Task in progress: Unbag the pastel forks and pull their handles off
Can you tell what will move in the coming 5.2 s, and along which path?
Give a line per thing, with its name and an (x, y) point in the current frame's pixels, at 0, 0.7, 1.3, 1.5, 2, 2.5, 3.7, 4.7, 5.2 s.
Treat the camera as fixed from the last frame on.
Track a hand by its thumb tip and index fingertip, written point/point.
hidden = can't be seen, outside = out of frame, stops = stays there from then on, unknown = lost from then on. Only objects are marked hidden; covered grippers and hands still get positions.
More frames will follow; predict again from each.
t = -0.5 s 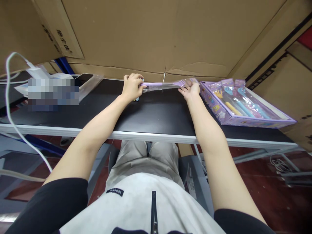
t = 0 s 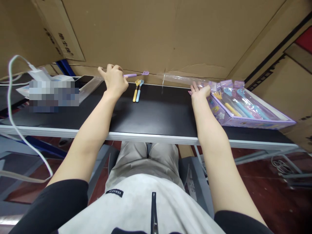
purple fork: (134, 75) (131, 83) (134, 88) (134, 89) (137, 82) stops
clear plastic sleeve: (188, 80) (186, 83) (177, 83) (172, 85) (157, 111) (154, 116) (146, 116) (144, 113) (144, 113)
small lilac label card: (213, 85) (210, 83) (205, 80) (200, 80) (161, 83) (155, 85) (158, 85) (159, 79) (161, 89)
left hand: (135, 75)/(132, 76) (136, 83)/(131, 81) (136, 94)/(132, 95) (135, 94)/(132, 94) (153, 86)/(152, 85) (153, 91)/(151, 87) (152, 93)/(156, 88) (144, 95)/(147, 90) (146, 94)/(148, 91)
right hand: (206, 85)/(204, 81) (204, 84)/(202, 81) (199, 80)/(195, 77) (194, 78)/(190, 76) (162, 85)/(162, 86) (157, 86)/(161, 88) (160, 84)/(161, 82) (161, 77)/(162, 79) (165, 89)/(164, 86)

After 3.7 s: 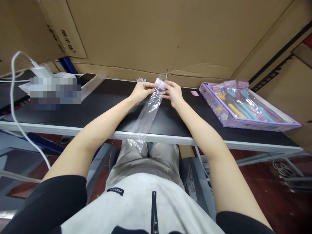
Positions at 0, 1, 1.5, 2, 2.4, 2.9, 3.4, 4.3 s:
small lilac label card: (161, 84) (162, 78) (164, 88) (167, 90) (190, 87) (194, 92) (195, 92) (192, 91)
left hand: (155, 92)/(158, 87) (146, 94)/(150, 89) (148, 93)/(151, 90) stops
right hand: (163, 83)/(163, 81) (164, 76)/(165, 78) (167, 88)/(167, 85) (170, 93)/(169, 89) (193, 89)/(193, 85) (199, 92)/(197, 92) (198, 93)/(200, 90) (193, 94)/(196, 92)

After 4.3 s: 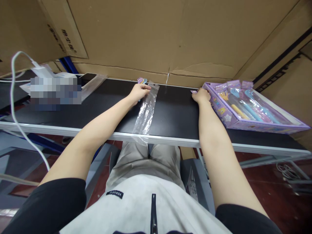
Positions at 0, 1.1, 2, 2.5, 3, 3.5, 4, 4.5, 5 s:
clear plastic sleeve: (147, 112) (148, 109) (161, 81) (151, 76) (103, 68) (93, 83) (96, 80) (94, 85) (94, 85)
left hand: (149, 92)/(152, 89) (154, 90)/(153, 81) (154, 96)/(157, 82) (148, 91)/(147, 78) (111, 77)/(101, 66) (104, 89)/(90, 82) (102, 86)/(93, 79) unknown
right hand: (194, 95)/(198, 92) (161, 88)/(155, 83) (175, 82)/(177, 70) (166, 99)/(167, 93) stops

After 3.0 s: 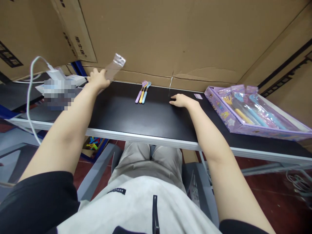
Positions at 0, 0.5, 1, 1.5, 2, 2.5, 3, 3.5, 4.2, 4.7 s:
clear plastic sleeve: (110, 72) (100, 86) (104, 82) (101, 87) stops
yellow fork: (236, 109) (236, 109) (236, 109) (236, 109) (236, 109) (236, 109) (236, 109) (232, 105) (234, 104) (257, 85)
clear plastic sleeve: hidden hidden hidden hidden hidden hidden hidden (233, 104) (233, 98) (266, 75)
small lilac label card: hidden hidden hidden hidden hidden hidden hidden hidden (233, 84) (287, 47)
left hand: (117, 80)/(108, 70) (111, 91)/(97, 84) (108, 88)/(100, 82) unknown

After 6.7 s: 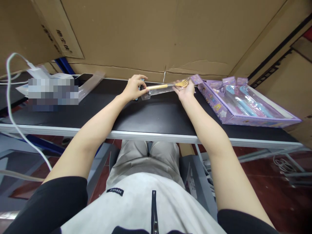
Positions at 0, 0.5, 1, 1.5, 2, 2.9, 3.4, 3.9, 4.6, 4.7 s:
yellow fork: (167, 86) (164, 85) (164, 90) (155, 85) (125, 80) (131, 88) stops
clear plastic sleeve: (171, 87) (175, 85) (174, 86) (181, 83) (183, 82) (173, 86) (162, 94) (144, 104) (152, 110) (149, 112)
small lilac label card: (196, 79) (204, 81) (198, 81) (210, 81) (212, 80) (200, 77) (185, 77) (166, 80) (156, 80) (156, 81)
left hand: (147, 90)/(147, 90) (144, 90)/(143, 89) (148, 98)/(147, 96) (142, 88)/(140, 88) (129, 78)/(125, 77) (131, 93)/(130, 93) (142, 84)/(142, 80) (158, 94)/(159, 83) (152, 90)/(153, 84) (153, 91)/(154, 84)
right hand: (189, 77)/(182, 78) (196, 82)/(190, 76) (192, 82)/(186, 78) (204, 80)/(197, 74) (205, 79)/(197, 74) (194, 75)/(187, 74) (179, 79)/(175, 77) (158, 86)/(157, 86) (159, 84)/(161, 85) (159, 85)/(159, 84)

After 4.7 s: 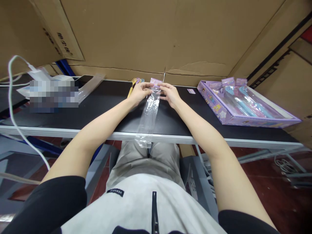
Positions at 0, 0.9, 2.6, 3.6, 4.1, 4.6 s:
clear plastic sleeve: (149, 113) (142, 113) (144, 111) (145, 111) (146, 109) (145, 107)
small lilac label card: (156, 83) (157, 85) (191, 89) stops
left hand: (152, 92)/(154, 86) (149, 93)/(154, 88) (147, 93)/(148, 87) (147, 93)/(149, 87) (146, 93)/(148, 84) (146, 92)/(149, 81)
right hand: (158, 86)/(159, 85) (161, 84)/(163, 85) (197, 88)/(193, 90) (189, 93)/(196, 90) (183, 88)/(188, 82) (155, 90)/(149, 77)

